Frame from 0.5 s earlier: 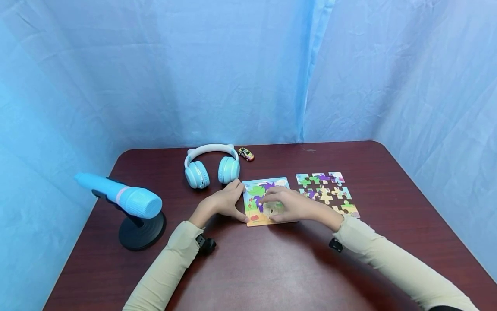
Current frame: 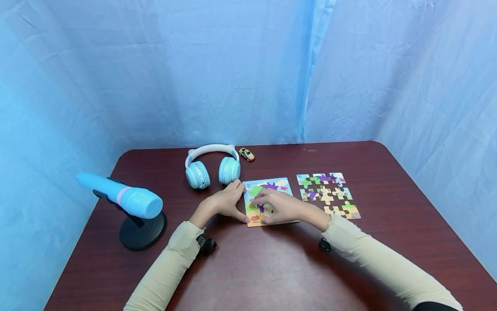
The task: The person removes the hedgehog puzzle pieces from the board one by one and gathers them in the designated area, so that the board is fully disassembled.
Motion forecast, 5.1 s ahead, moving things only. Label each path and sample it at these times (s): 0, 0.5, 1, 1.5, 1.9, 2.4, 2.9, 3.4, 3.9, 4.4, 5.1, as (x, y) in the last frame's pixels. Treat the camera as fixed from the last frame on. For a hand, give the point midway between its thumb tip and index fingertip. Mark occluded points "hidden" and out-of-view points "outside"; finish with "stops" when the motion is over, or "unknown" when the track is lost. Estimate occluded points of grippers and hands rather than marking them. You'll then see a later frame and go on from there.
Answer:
orange corner puzzle piece with red apple: (255, 219) (255, 218) (256, 219) (255, 219) (256, 218) (257, 217) (266, 216) (278, 217) (292, 215) (309, 214) (311, 215)
right hand: (260, 212) (258, 213) (258, 213) (258, 215) (259, 216) (259, 216) (270, 215) (280, 215) (295, 214) (309, 213) (311, 214)

